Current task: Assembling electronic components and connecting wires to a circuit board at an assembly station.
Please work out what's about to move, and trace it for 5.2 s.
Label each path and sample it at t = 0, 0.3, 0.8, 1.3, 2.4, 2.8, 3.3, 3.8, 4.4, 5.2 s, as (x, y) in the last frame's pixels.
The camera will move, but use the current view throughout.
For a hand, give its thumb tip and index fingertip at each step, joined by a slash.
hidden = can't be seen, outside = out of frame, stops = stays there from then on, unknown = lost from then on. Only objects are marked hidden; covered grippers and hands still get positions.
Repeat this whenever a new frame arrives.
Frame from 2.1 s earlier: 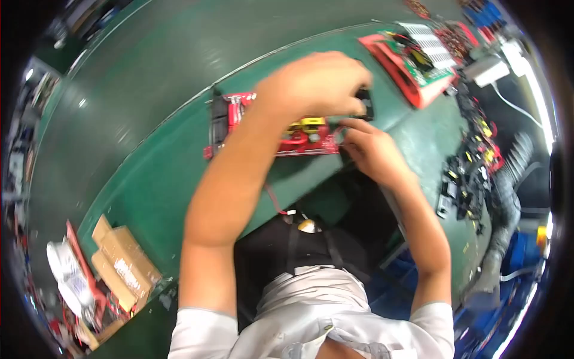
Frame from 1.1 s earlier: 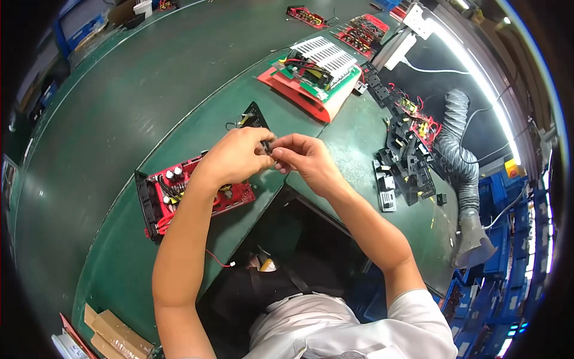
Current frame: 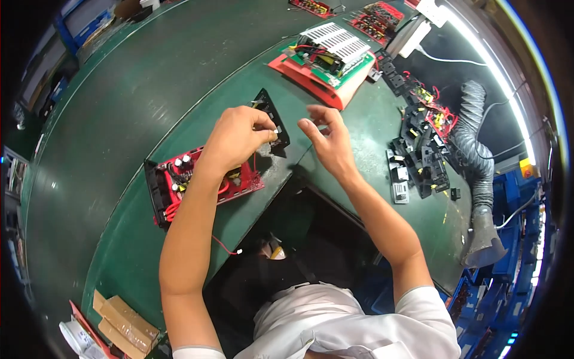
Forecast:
black plastic end panel: (272, 121) (264, 119) (252, 102) (253, 103) (253, 105) (257, 102) (257, 102) (254, 109) (255, 103) (254, 109)
left hand: (270, 135)/(269, 127) (256, 144)/(255, 135) (245, 120)/(246, 113) (243, 129)/(246, 122) (245, 131)/(246, 118) (246, 126)/(253, 100) (253, 128)/(256, 112) (238, 122)/(242, 114) (248, 127)/(250, 119) (243, 124)/(242, 117)
right hand: (298, 122)/(310, 110) (266, 146)/(269, 135) (261, 119)/(259, 112) (262, 124)/(257, 114) (260, 131)/(256, 110) (258, 122)/(261, 119) (259, 122)/(259, 123) (253, 132)/(266, 107) (258, 122)/(262, 119) (257, 131)/(260, 111)

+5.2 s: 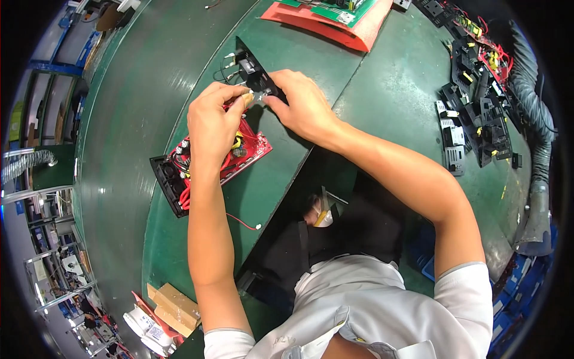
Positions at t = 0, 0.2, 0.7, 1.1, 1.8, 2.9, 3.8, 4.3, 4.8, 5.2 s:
black plastic end panel: (257, 74) (249, 66) (247, 65) (251, 65) (254, 70) (100, 227) stops
red circuit board with wires: hidden hidden (218, 2) (218, 2) (218, 2) (218, 2) (189, 42) (158, 77) (213, 156) (219, 147)
left hand: (245, 96)/(243, 88) (247, 99)/(245, 93) (252, 102)/(249, 94) (251, 101)/(250, 94) (182, 135)/(156, 111) (102, 167)/(101, 162) (168, 47)/(167, 42) (121, 109)/(122, 100) (167, 173)/(151, 162) (125, 95)/(102, 84)
right hand: (267, 98)/(265, 73) (268, 96)/(261, 72) (267, 98)/(262, 73) (268, 99)/(262, 69) (270, 82)/(282, 51) (262, 99)/(259, 72) (262, 124)/(260, 99) (268, 74)/(267, 65) (373, 87)/(376, 44) (442, 62)/(461, 51)

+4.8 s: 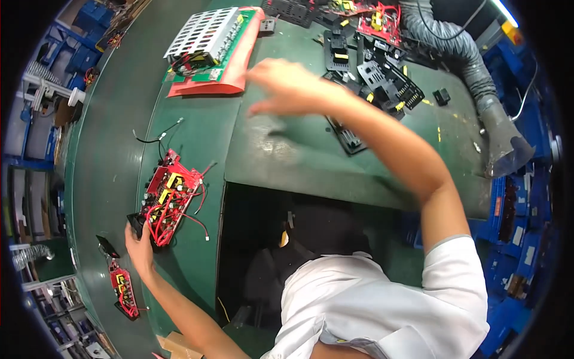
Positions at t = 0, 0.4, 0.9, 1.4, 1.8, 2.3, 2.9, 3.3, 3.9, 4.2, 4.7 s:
red circuit board with wires: (169, 199) (173, 185) stops
black plastic end panel: hidden (353, 41) (193, 99) (172, 107) (211, 76) (209, 97) (208, 109) stops
left hand: (144, 221)/(132, 216) (100, 166)/(85, 161) (128, 149)/(126, 124) (147, 128)/(148, 109) (121, 153)/(103, 126) (153, 137)/(155, 122) (139, 135)/(142, 120) (174, 123)/(175, 107) (164, 134)/(168, 113) (169, 143)/(175, 121) (154, 137)/(151, 138)
right hand: (255, 109)/(250, 75) (331, 54)/(346, 34) (228, 103)/(192, 59) (173, 120)/(169, 78) (206, 79)/(203, 79) (206, 113)/(209, 100) (360, 196)/(362, 194) (372, 217)/(369, 223) (371, 200)/(369, 203) (371, 213)/(367, 218) (381, 259)/(385, 256)

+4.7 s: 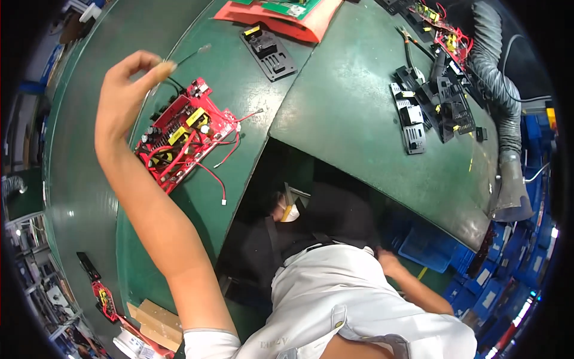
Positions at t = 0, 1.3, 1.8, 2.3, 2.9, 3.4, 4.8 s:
black plastic end panel: (268, 53) (237, 40) (241, 37) (231, 47) (229, 52) (226, 49) (224, 52)
left hand: (166, 75)/(159, 76) (144, 119)/(137, 94) (185, 66)/(176, 46) (193, 63)/(192, 53) (195, 61)/(198, 51) (197, 65)/(200, 56) (149, 60)/(155, 50)
right hand: (370, 254)/(373, 252) (234, 58)/(243, 31) (238, 52)/(235, 24) (232, 46)/(224, 32) (224, 51)/(214, 41) (218, 66)/(219, 34) (217, 65)/(215, 38)

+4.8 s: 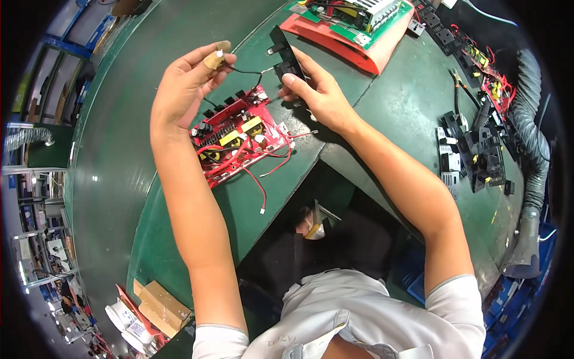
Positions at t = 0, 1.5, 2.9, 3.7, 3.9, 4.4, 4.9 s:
black plastic end panel: (291, 65) (278, 72) (292, 70) stops
left hand: (219, 55)/(225, 46) (243, 71)/(244, 69) (146, 74)/(152, 78) (241, 83)/(241, 57) (247, 70)/(240, 55) (224, 59)/(223, 60) (175, 88)/(172, 77)
right hand: (284, 76)/(284, 50) (277, 84)/(268, 61) (289, 72)/(280, 66) (290, 66)/(280, 70) stops

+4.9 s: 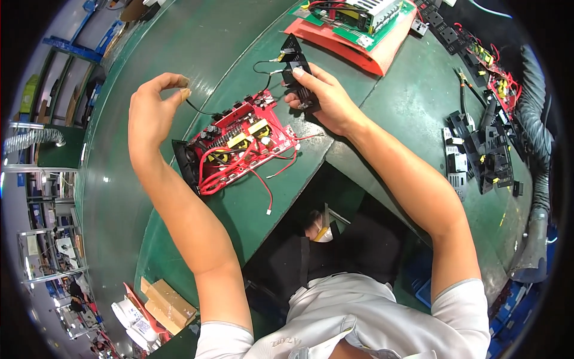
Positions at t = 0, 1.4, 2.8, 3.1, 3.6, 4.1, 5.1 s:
left hand: (183, 91)/(180, 81) (275, 86)/(274, 84) (254, 64)/(258, 57) (261, 61)/(263, 54) (263, 61)/(266, 56) (261, 71)/(260, 63) (256, 70)/(260, 62)
right hand: (296, 70)/(287, 72) (291, 71)/(281, 74) (291, 78)/(291, 53) (290, 76)/(292, 52) (290, 76)/(289, 52) (284, 85)/(285, 52) (283, 89)/(286, 54)

